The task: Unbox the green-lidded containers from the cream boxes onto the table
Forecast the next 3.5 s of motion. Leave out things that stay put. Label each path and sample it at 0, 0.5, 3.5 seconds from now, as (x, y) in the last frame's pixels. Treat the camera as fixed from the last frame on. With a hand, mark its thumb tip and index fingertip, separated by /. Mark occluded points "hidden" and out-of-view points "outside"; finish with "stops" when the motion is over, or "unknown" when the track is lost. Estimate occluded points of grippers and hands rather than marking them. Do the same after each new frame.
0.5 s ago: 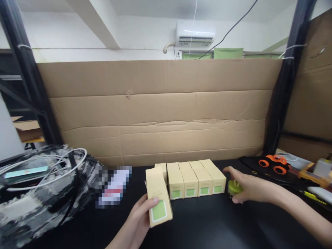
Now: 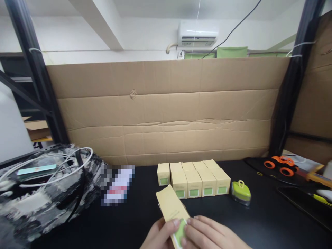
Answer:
cream box with green label: (173, 213) (159, 203) (152, 174)
cream box with green label: (163, 174) (163, 174) (175, 214)
left hand: (178, 220)/(182, 219) (162, 192)/(157, 190) (167, 224)/(188, 228)

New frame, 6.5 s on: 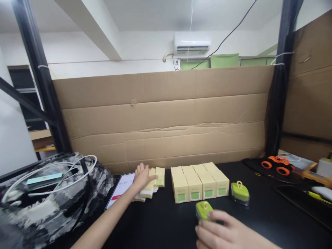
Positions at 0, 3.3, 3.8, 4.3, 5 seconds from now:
cream box with green label: (147, 185) (140, 190) stops
cream box with green label: (181, 188) (166, 198) (175, 214) (154, 173) (151, 175)
left hand: (156, 170)/(154, 165) (165, 194)/(155, 185) (174, 208)/(184, 210) (157, 165)/(144, 158) (151, 171)/(148, 170)

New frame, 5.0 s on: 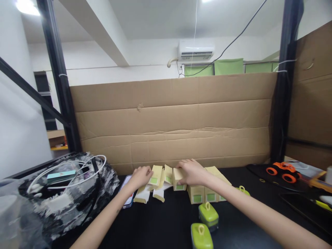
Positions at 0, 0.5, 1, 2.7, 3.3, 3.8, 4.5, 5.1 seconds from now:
cream box with green label: (179, 179) (178, 219) (173, 221) (170, 167) (174, 176) (157, 172) (145, 192) (134, 189)
cream box with green label: (197, 193) (197, 193) (197, 193) (197, 193) (196, 191) (195, 189) (197, 187) (192, 211)
green-lidded container: hidden hidden (175, 218) (224, 233) stops
left hand: (154, 172)/(152, 171) (182, 239)/(178, 195) (172, 234)/(172, 208) (176, 165)/(174, 164) (179, 166)/(181, 171) (156, 168)/(151, 164) (158, 161)/(158, 165) (190, 224)/(191, 188)
right hand: (177, 176)/(176, 169) (183, 237)/(182, 203) unknown

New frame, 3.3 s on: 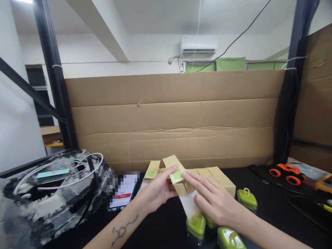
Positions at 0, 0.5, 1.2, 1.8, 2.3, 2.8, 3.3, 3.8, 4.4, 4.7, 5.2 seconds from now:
cream box with green label: (177, 177) (157, 171) (144, 193) (133, 191) stops
cream box with green label: (199, 190) (198, 191) (200, 188) (197, 216) (180, 201) (181, 193) (194, 179) (173, 169) (179, 173) (178, 175) (176, 174)
green-lidded container: hidden hidden hidden hidden hidden hidden (214, 198) (236, 192) (250, 219) stops
left hand: (181, 167)/(183, 172) (156, 167)/(151, 162) (159, 161)/(158, 165) (194, 229)/(196, 191) (172, 213)/(186, 190) (170, 199)/(187, 186) (191, 195)/(210, 210) (175, 175)/(166, 159) (180, 173)/(171, 167) (178, 174)/(169, 167) (178, 175)/(178, 174)
right hand: (196, 197)/(194, 202) (200, 189)/(194, 180) (203, 197)/(197, 178) (208, 217)/(197, 199) (199, 228)/(199, 236) (199, 211)/(192, 206) (208, 182)/(199, 186) (228, 206)/(224, 187) (224, 176)/(218, 172) (213, 157)/(211, 153) (187, 202)/(176, 194)

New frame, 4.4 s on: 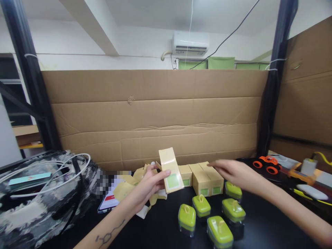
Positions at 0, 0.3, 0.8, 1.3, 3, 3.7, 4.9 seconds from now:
cream box with green label: (171, 171) (169, 172) (167, 171) (168, 177) (157, 183) (141, 177) (141, 177)
cream box with green label: (185, 175) (185, 175) (185, 175) (185, 175) (185, 177) (181, 214) (178, 168)
left hand: (171, 170)/(163, 165) (169, 171)/(161, 165) (170, 172)/(169, 172) (168, 172)/(174, 175) (170, 177)/(165, 164) (178, 237)/(188, 206) (179, 180)/(186, 182)
right hand: (213, 170)/(208, 167) (203, 153)/(202, 150) (178, 199)/(168, 191) (183, 195)/(177, 193) (190, 186)/(185, 171) (209, 222)/(200, 224) (189, 170)/(179, 179)

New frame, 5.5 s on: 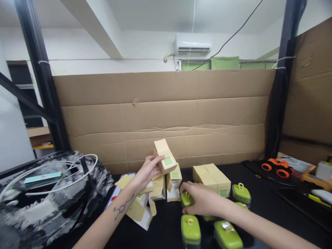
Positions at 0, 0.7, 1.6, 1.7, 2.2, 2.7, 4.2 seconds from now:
cream box with green label: (165, 156) (174, 164) (164, 177) (161, 173) (163, 174) hidden hidden
cream box with green label: (209, 182) hidden (208, 185) (210, 182) (191, 178) (181, 176) (172, 157)
left hand: (165, 157)/(159, 156) (174, 163)/(175, 163) (171, 166)/(172, 167) (179, 170)/(179, 165) (193, 190)/(187, 164) (185, 183)/(180, 168) (174, 157)/(175, 159)
right hand: (185, 211)/(182, 192) (187, 180)/(181, 181) (215, 193)/(205, 176) (215, 188)/(203, 173) (197, 189)/(201, 172) (191, 182)/(193, 183) (198, 193)/(193, 184)

